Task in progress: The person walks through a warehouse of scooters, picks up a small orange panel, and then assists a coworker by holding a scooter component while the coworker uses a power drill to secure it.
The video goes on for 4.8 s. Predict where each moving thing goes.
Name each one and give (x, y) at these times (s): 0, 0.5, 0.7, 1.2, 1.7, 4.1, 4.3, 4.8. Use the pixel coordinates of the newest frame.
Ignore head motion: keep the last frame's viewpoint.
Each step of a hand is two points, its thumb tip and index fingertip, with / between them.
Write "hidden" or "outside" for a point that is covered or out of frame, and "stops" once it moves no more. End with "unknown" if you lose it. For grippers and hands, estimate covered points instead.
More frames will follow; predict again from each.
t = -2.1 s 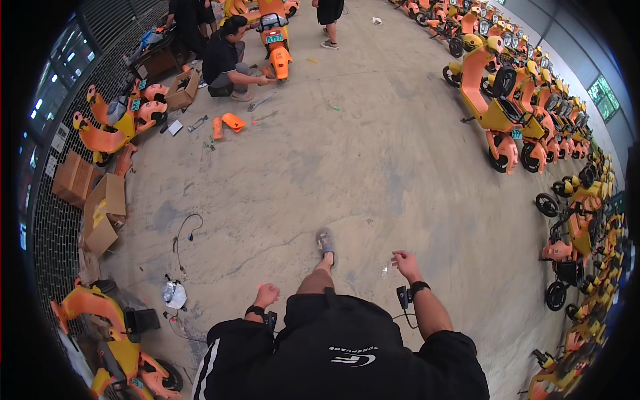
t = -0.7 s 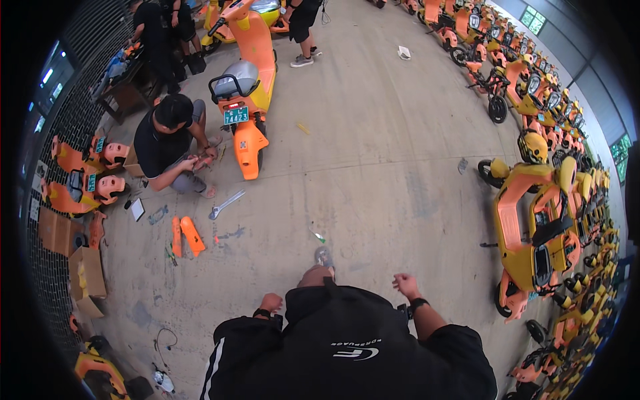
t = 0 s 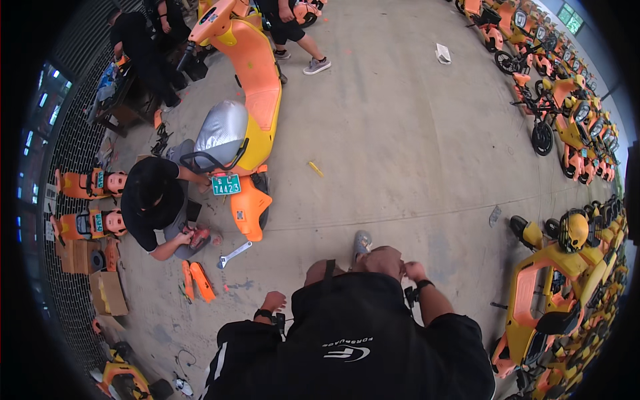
small metal hex key: hidden hidden hidden hidden hidden (208, 58) (211, 71) hidden
left hand: (283, 299)/(284, 302) (276, 205)/(279, 208) (276, 177)/(280, 179) (255, 182)/(261, 179) (277, 145)/(279, 147) (212, 55)/(214, 59) (213, 70)/(214, 74) (212, 52)/(213, 54)
right hand: (400, 267)/(400, 270) (340, 164)/(339, 168) (314, 162)/(315, 166) (300, 177)/(302, 178) (337, 120)/(339, 124) (252, 34)/(254, 34) (254, 33)/(255, 35) (262, 24)/(262, 27)

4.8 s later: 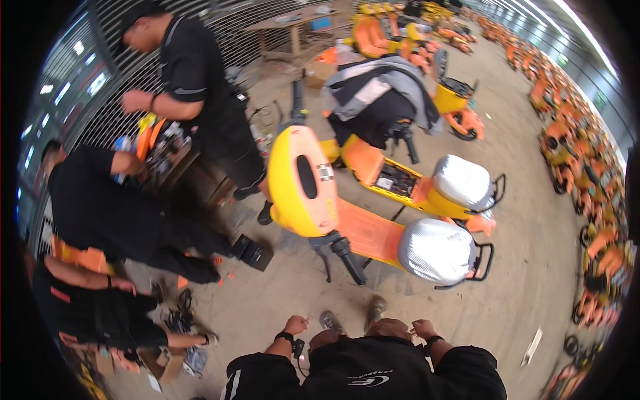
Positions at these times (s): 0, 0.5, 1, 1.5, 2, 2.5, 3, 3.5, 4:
left hand: (310, 323)/(310, 324) (370, 334)/(365, 329) (472, 314)/(471, 314) (471, 300)/(472, 297) (462, 341)/(461, 342) (447, 378)/(444, 378) (447, 372)/(444, 371) (452, 363)/(449, 366) (465, 354)/(462, 357)
right hand: (417, 324)/(414, 325) (445, 358)/(442, 359) (479, 355)/(476, 355) (518, 328)/(515, 329) (521, 286)/(519, 286) (497, 298)/(496, 300) (502, 302)/(499, 302) (510, 302)/(507, 303) (514, 302)/(511, 304)

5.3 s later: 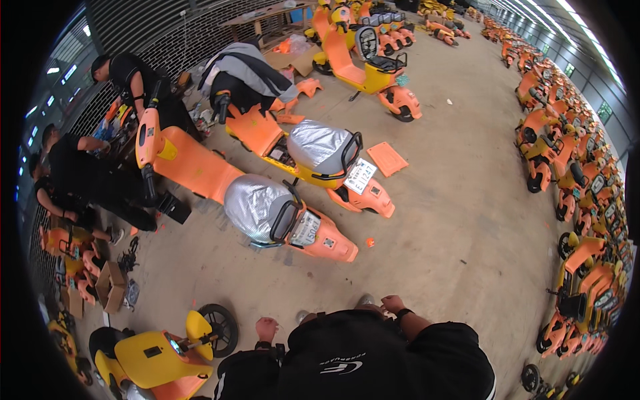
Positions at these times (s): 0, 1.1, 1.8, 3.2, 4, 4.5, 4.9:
left hand: (277, 323)/(276, 322) (290, 312)/(291, 312) (282, 339)/(282, 342) (275, 328)/(277, 330) (264, 323)/(270, 323) (273, 332)/(280, 333) (270, 326)/(275, 327)
right hand: (384, 301)/(383, 302) (414, 298)/(412, 299) (353, 244)/(352, 244) (287, 210)/(288, 200) (211, 247)/(224, 255) unknown

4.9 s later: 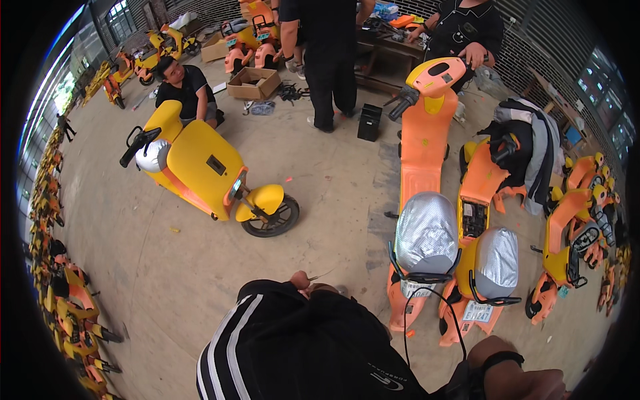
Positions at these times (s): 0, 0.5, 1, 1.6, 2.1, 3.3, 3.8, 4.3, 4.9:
small metal hex key: (314, 278) (315, 277) (311, 280) (304, 284) hidden hidden (309, 283) (268, 324) (251, 314)
left hand: (306, 280)/(306, 285) (306, 279)/(307, 284) (305, 282)/(306, 286) (304, 285)/(302, 290) (306, 293)/(310, 293) (308, 289)/(307, 290) (307, 289)/(307, 290) (265, 330)/(267, 328) (250, 314)/(253, 319)

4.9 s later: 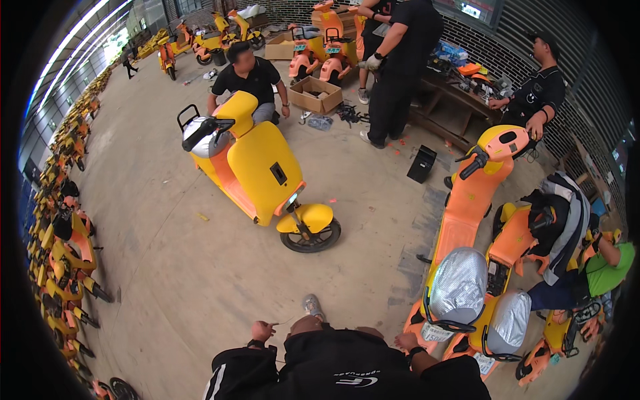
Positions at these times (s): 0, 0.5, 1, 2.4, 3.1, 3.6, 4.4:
small metal hex key: (274, 324) hidden hidden hidden (314, 306) (307, 300) (298, 292)
left hand: (274, 324)/(274, 329) (289, 299)/(285, 304) (290, 294)/(286, 298) (289, 317)/(284, 322) (316, 309)/(308, 316) (301, 300)/(297, 305) (300, 294)/(296, 297)
right hand: (397, 337)/(395, 339) (399, 326)/(396, 329) (400, 334)/(396, 336) (426, 359)/(422, 360) (473, 323)/(468, 323) (475, 322)/(473, 323) (476, 323)/(475, 324)

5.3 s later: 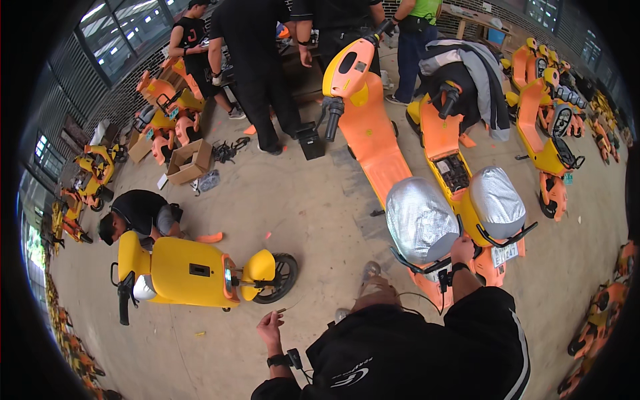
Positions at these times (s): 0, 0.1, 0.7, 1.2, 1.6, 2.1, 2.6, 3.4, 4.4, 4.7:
small metal hex key: (280, 311) (277, 310) (285, 311) (292, 311) (296, 318) (337, 315) (458, 348) hidden hidden hidden
left hand: (277, 313)/(279, 313) (273, 312)/(276, 311) (280, 314)/(286, 314) (293, 318)/(293, 316) (301, 325)/(300, 323) (341, 325)/(342, 322) (451, 355)/(452, 357) (493, 294)/(492, 289) (506, 233)/(500, 223) (502, 234)/(497, 232)
right hand: (464, 237)/(464, 240) (464, 237)/(463, 240) (465, 238)/(465, 240) (465, 238)/(465, 240) (464, 239)/(463, 242) (452, 244)/(457, 239) (466, 345)/(459, 341) (513, 365)/(511, 361) (557, 315)/(554, 315) (559, 302)/(557, 304)

